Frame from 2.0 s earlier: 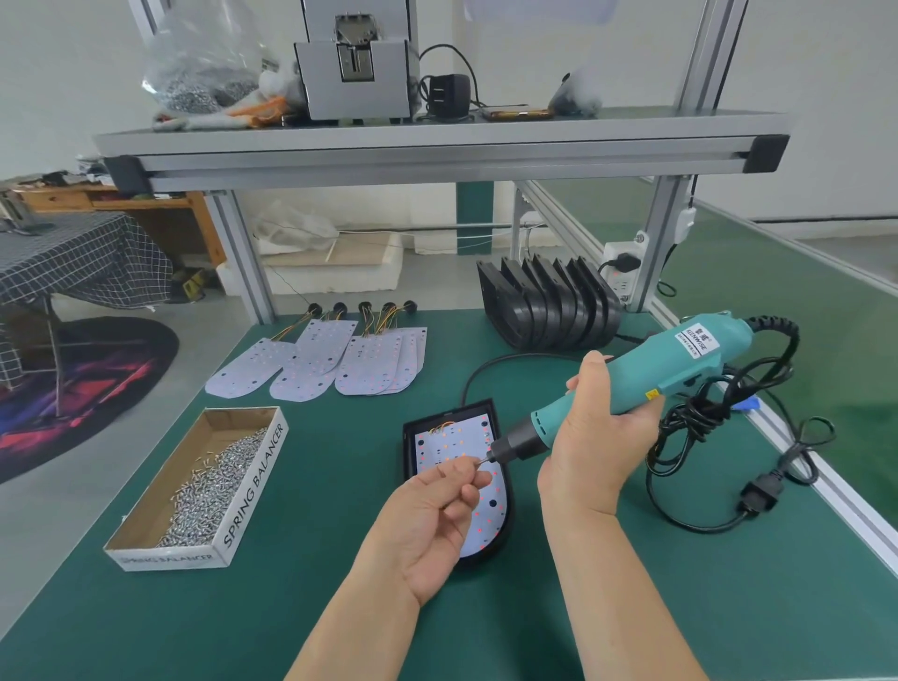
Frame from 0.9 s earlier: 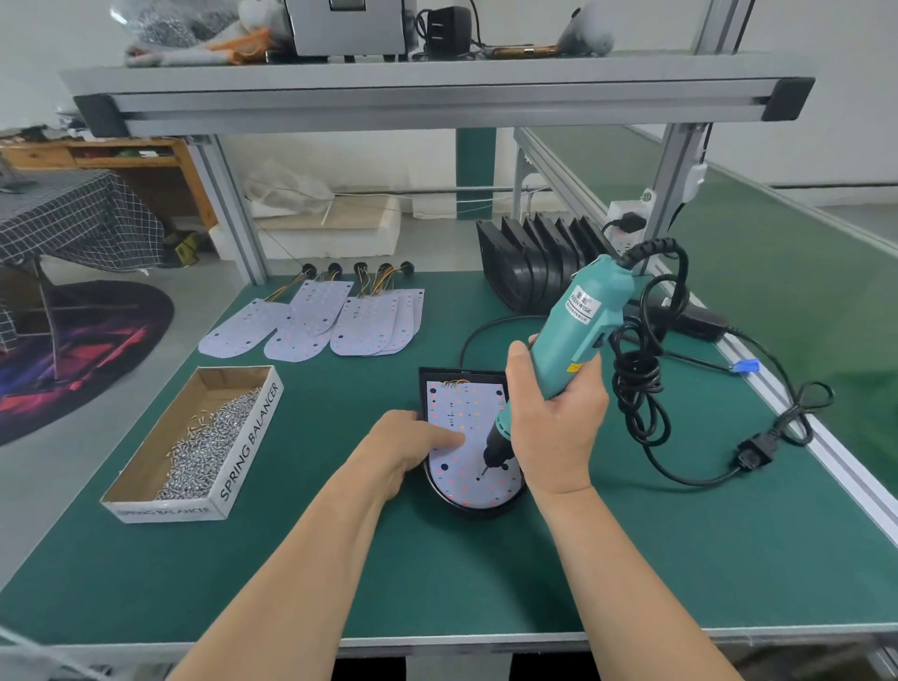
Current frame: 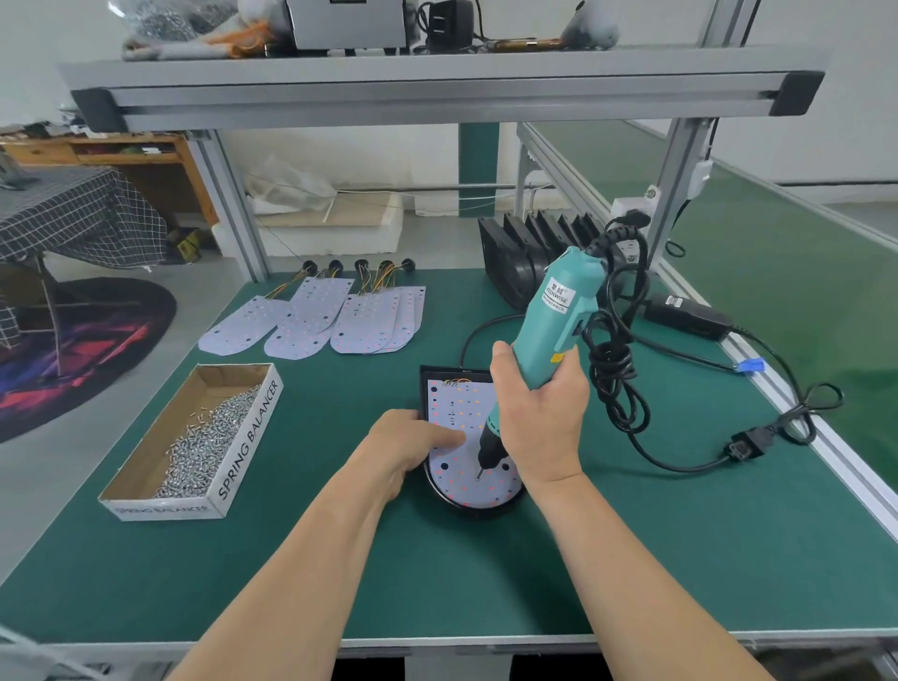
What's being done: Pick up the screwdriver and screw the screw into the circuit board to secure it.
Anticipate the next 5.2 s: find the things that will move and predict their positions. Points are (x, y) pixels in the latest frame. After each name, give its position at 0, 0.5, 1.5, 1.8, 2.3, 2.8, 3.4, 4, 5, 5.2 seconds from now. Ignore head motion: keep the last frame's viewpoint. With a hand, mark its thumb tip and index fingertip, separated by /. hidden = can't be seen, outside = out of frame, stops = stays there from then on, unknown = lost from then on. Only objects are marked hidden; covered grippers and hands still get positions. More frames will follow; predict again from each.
teal electric screwdriver: (543, 347) (642, 317) hidden (521, 174) (529, 185) (516, 135) (496, 193) (478, 231) hidden (675, 348)
black casing with fitted circuit board: (471, 440) (464, 441) (457, 442) (457, 442) (457, 442) (457, 442) (488, 452) stops
small silver screw: hidden hidden (398, 433) (431, 399) (443, 398) (441, 387) (453, 381) (444, 389) hidden hidden
left hand: (461, 437)/(453, 431) (417, 393)/(401, 434) (417, 412)/(434, 414) (427, 406)/(433, 411) (436, 408)/(443, 406) (423, 375)/(441, 390) (469, 423)/(467, 420) (469, 425)/(469, 420) (477, 428)/(471, 425) (466, 424)/(468, 421)
right hand: (501, 344)/(526, 364) (546, 304)/(563, 307) (562, 273)/(572, 287) (554, 266)/(562, 281) (549, 273)/(558, 290) (559, 265)/(568, 279) (504, 261)/(521, 274) (466, 277)/(486, 292) (616, 295)/(631, 307) (627, 360)/(668, 361)

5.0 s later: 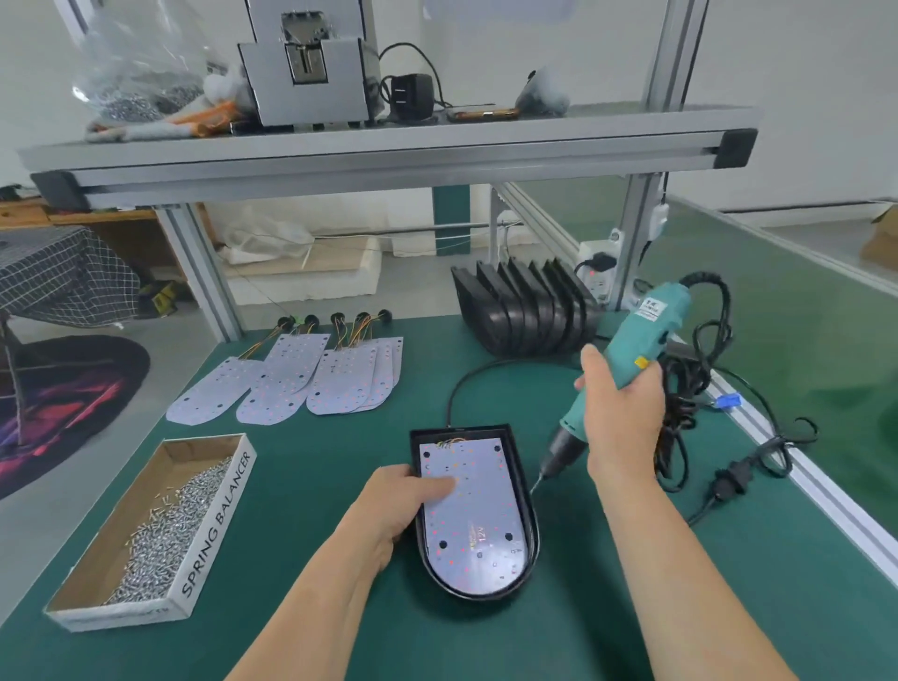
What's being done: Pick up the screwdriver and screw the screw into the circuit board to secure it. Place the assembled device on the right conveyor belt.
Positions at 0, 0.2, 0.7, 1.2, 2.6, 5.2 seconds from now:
teal electric screwdriver: (617, 372) (621, 439) (610, 457) (579, 469) stops
black casing with fitted circuit board: (473, 511) (471, 509) (469, 503) (467, 488) (451, 478) outside
left hand: (461, 491)/(454, 485) (450, 485)/(452, 482) (441, 471)/(450, 477) (437, 463)/(447, 474) (429, 453)/(439, 469) unknown
right hand: (588, 347)/(604, 357) (606, 407)/(647, 405) (604, 395)/(613, 363) (604, 391)/(588, 387) (525, 386)/(515, 362) unknown

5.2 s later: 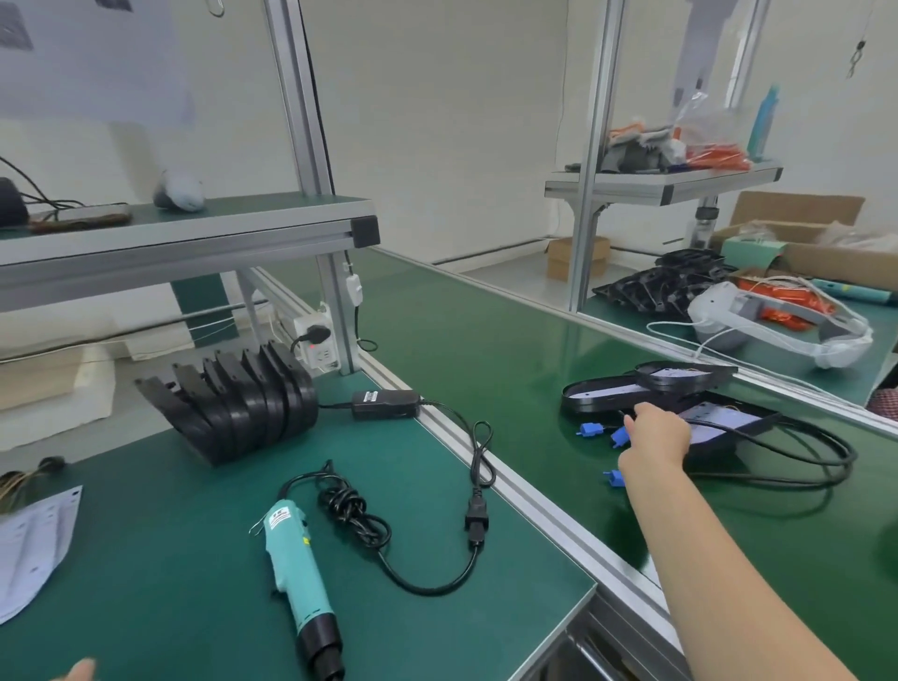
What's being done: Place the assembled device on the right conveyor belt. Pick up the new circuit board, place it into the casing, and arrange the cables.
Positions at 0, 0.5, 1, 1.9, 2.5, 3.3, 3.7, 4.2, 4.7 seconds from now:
black plastic casing: (180, 420) (180, 420) (180, 420) (180, 420) (180, 420) (180, 420) (180, 420) (157, 408) (159, 422)

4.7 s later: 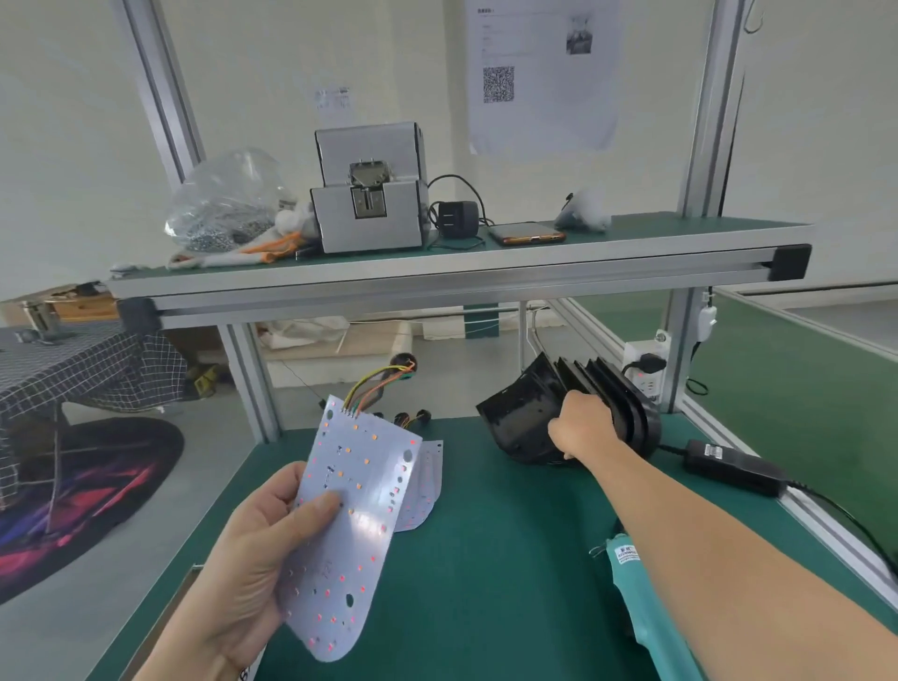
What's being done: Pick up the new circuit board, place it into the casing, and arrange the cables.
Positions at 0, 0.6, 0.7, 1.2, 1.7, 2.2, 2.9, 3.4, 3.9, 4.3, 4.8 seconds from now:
white LED circuit board with cable: (347, 524) (393, 471) (415, 461) (566, 519) (485, 434) (353, 431) (439, 593) (485, 584) (471, 603) (462, 575) (453, 577)
black plastic casing: (523, 414) (506, 483) (508, 515) (561, 662) (561, 662) (561, 662) (561, 662) (561, 662) (579, 657) (579, 644) (566, 639)
left hand: (347, 520)/(352, 488) (366, 464)/(378, 413) (396, 460)/(396, 396) (548, 523)/(536, 389) (474, 425)/(495, 378) (337, 422)/(369, 413) (415, 587)/(447, 570) (466, 581)/(484, 570) (456, 593)/(478, 581) (432, 560)/(464, 541) (422, 568)/(457, 548)
right hand: (567, 424)/(568, 425) (552, 496)/(556, 494) (552, 528)/(557, 526) (523, 588)/(555, 526) (536, 436)/(525, 469) (515, 568)/(455, 510) (548, 509)/(526, 506) (522, 520)/(507, 516) (526, 508)/(540, 519) (533, 509)/(506, 499) (591, 444)/(509, 485)

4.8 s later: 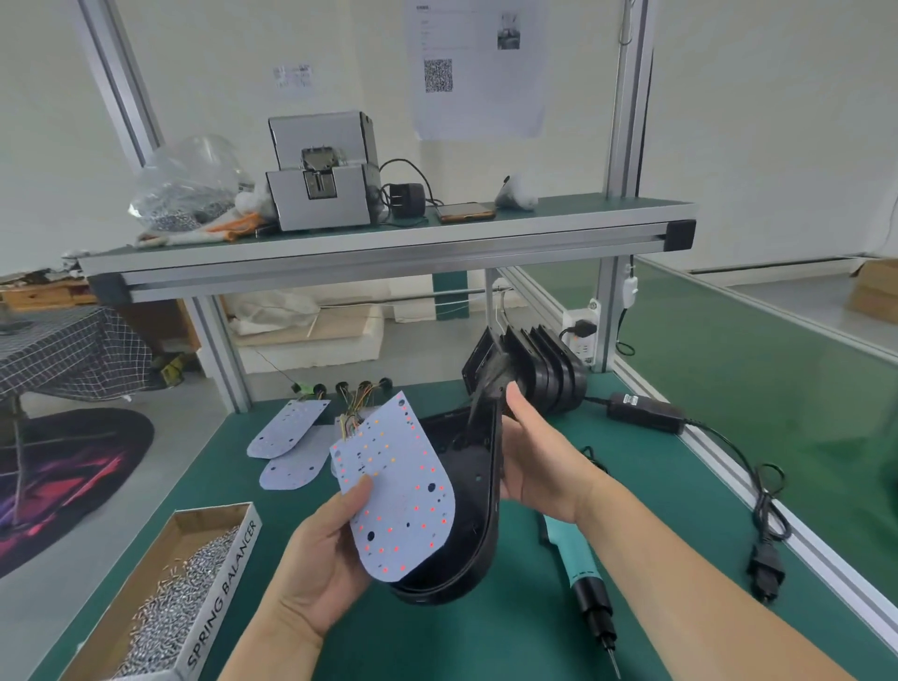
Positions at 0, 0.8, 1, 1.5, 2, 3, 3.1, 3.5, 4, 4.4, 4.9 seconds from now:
white LED circuit board with cable: (394, 487) (390, 514) (373, 522) (376, 519) (395, 531) (386, 523) (394, 532) (384, 521) (399, 532) (392, 522) (415, 531)
black plastic casing: (463, 503) (460, 530) (460, 530) (451, 513) (456, 529) (451, 538) (458, 543) (451, 539) (456, 543) (428, 556) (415, 540)
left hand: (369, 482)/(398, 467) (359, 500)/(392, 501) (359, 514)/(380, 506) (357, 497)/(382, 489) (385, 508)/(407, 494) (370, 509)/(393, 496) (388, 514)/(403, 501) (370, 506)/(391, 493) (364, 498)/(389, 502) (374, 482)/(384, 500) (373, 483)/(372, 455)
right hand: (506, 382)/(444, 420) (387, 333)/(372, 313) (412, 359)/(406, 359) (431, 421)/(429, 412) (444, 449)/(440, 412) (454, 463)/(473, 469) (449, 463)/(474, 468) (452, 460)/(436, 469) (454, 438)/(479, 464) (420, 468)/(458, 485) (434, 464)/(450, 465)

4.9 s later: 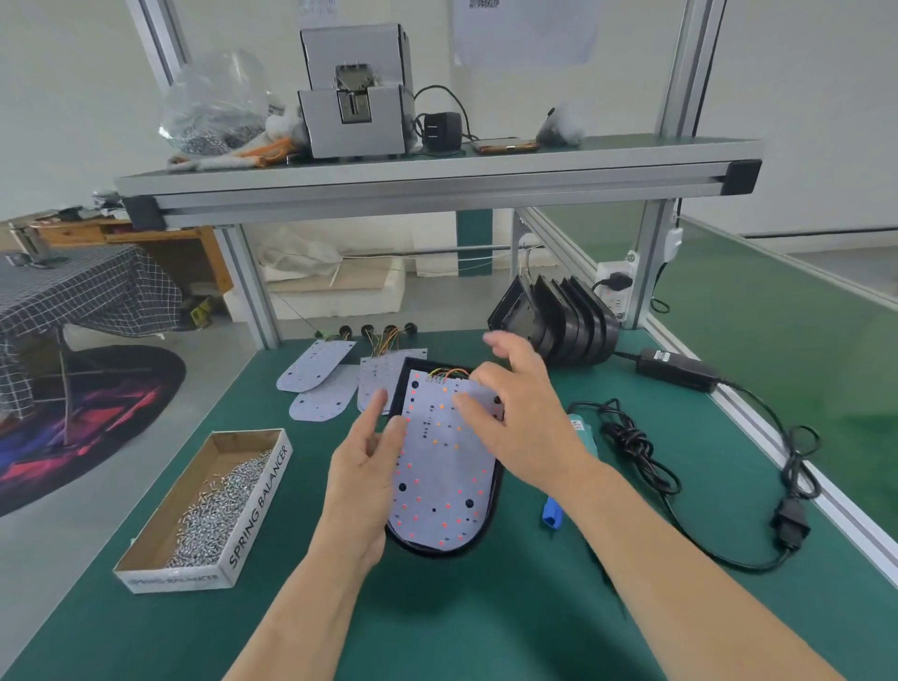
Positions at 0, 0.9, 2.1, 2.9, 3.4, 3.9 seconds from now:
black plastic casing: (445, 466) (446, 476) (425, 466) (403, 484) (409, 483) (403, 472)
left hand: (402, 414)/(402, 387) (424, 420)/(430, 411) (418, 445)/(402, 410) (348, 461)/(367, 423) (424, 395)/(416, 398) (401, 413)/(397, 417)
right hand: (464, 399)/(480, 402) (459, 438)/(433, 399) (491, 412)/(458, 373) (458, 407)/(467, 429) (424, 386)/(441, 405) (446, 375)/(463, 401)

